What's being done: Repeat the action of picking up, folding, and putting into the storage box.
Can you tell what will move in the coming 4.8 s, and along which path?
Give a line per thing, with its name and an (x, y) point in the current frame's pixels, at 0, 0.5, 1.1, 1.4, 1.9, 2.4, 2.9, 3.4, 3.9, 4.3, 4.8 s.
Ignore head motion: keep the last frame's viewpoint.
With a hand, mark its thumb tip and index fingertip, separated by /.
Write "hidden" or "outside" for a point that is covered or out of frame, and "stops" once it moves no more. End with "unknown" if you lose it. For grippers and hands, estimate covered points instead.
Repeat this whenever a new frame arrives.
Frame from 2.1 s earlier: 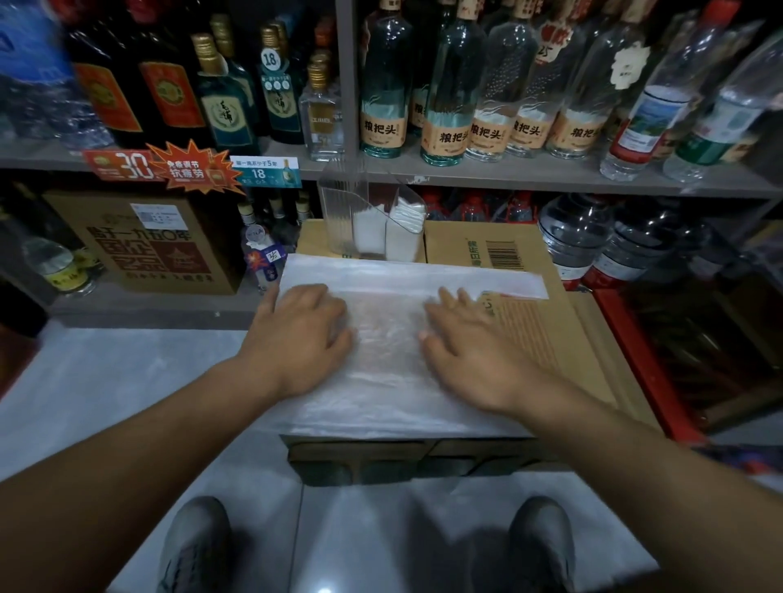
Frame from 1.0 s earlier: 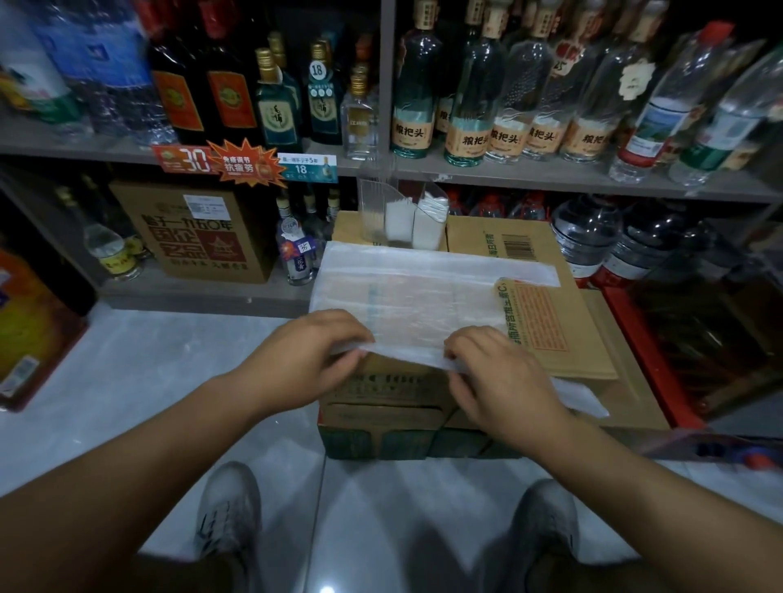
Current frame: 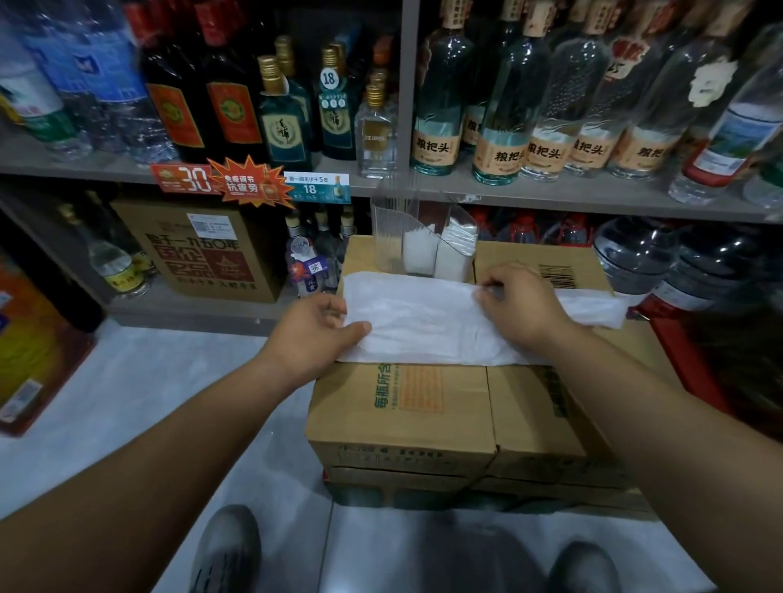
white plastic bag: (440, 320) (453, 373) (463, 377) (453, 376) (454, 362) (458, 341) (457, 342) (461, 344) (429, 344) (438, 327) (476, 346)
left hand: (378, 324)/(354, 315) (370, 358)/(363, 294) (410, 382)/(397, 320) (404, 371)/(399, 324) (391, 405)/(394, 382) (351, 319)/(326, 332) (356, 324)/(328, 337) (354, 325)/(329, 333) (328, 326)/(326, 331) (398, 385)/(372, 304) (434, 390)/(431, 362)
right hand: (479, 290)/(476, 293) (466, 332)/(463, 330) (518, 362)/(525, 316) (469, 429)/(473, 395) (482, 396)/(487, 398) (515, 319)/(524, 337) (488, 322)/(490, 296) (480, 364)/(491, 317) (405, 379)/(415, 340) (444, 358)/(432, 359) (484, 336)/(481, 322)

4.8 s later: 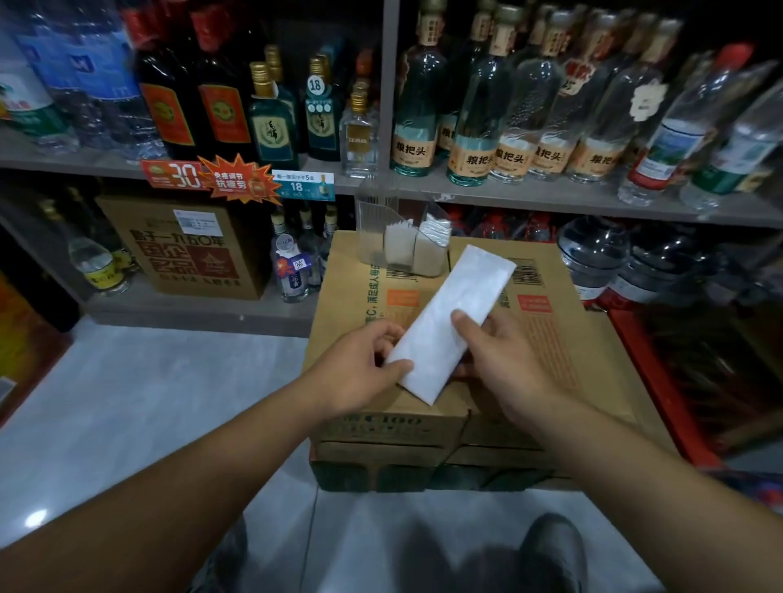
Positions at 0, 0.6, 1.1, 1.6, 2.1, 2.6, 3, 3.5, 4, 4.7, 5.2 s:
white plastic bag: (450, 323) (424, 345) (426, 347) (429, 347) (428, 362) (431, 349) (436, 339) (440, 337) (430, 372) stops
left hand: (414, 361)/(411, 338) (401, 367)/(402, 335) (412, 371)/(405, 325) (416, 380)/(405, 328) (404, 417)/(411, 373) (419, 403)/(412, 385) (430, 382)/(422, 356) (415, 337)/(411, 339) (413, 358)/(422, 335) (429, 407)/(412, 342) (430, 400)/(414, 342)
right hand: (457, 313)/(455, 302) (438, 317)/(430, 291) (439, 335)/(443, 306) (450, 336)/(457, 295) (444, 345)/(449, 296) (440, 407)/(434, 381) (460, 363)/(450, 371) (449, 315)/(452, 285) (439, 357)/(435, 340) (439, 398)/(427, 346) (439, 398)/(425, 346)

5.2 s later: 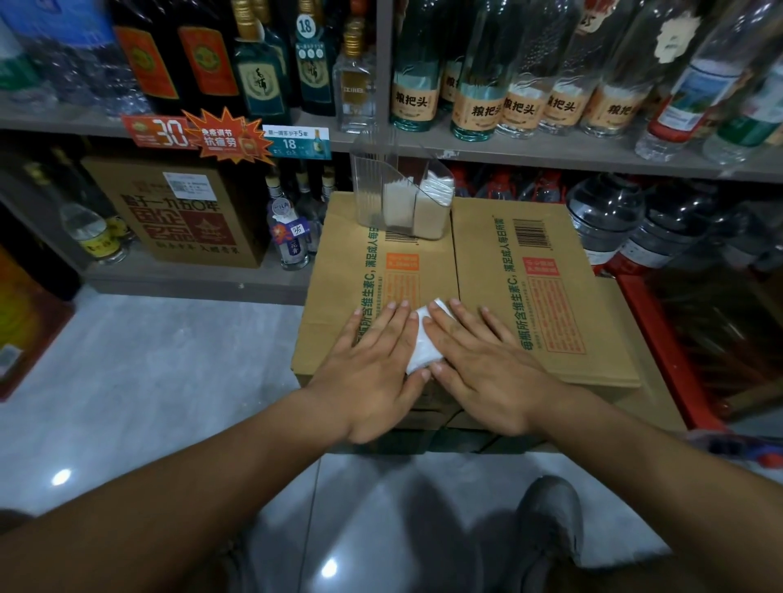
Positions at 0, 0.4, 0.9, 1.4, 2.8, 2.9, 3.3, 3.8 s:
white plastic bag: (425, 339) (425, 341) (434, 340) (434, 322) (430, 354) (425, 338) (408, 269) (412, 142)
left hand: (429, 364)/(414, 306) (399, 374)/(410, 342) (413, 388)/(430, 357) (420, 315)/(415, 317) (429, 361)/(444, 344) (425, 345)/(445, 333) (414, 285)/(410, 259) (384, 168)/(340, 135)
right hand: (437, 362)/(424, 310) (428, 366)/(424, 330) (447, 383)/(436, 361) (443, 307)/(442, 316) (449, 359)/(437, 351) (446, 339)/(440, 340) (411, 265)/(409, 257) (423, 133)/(414, 132)

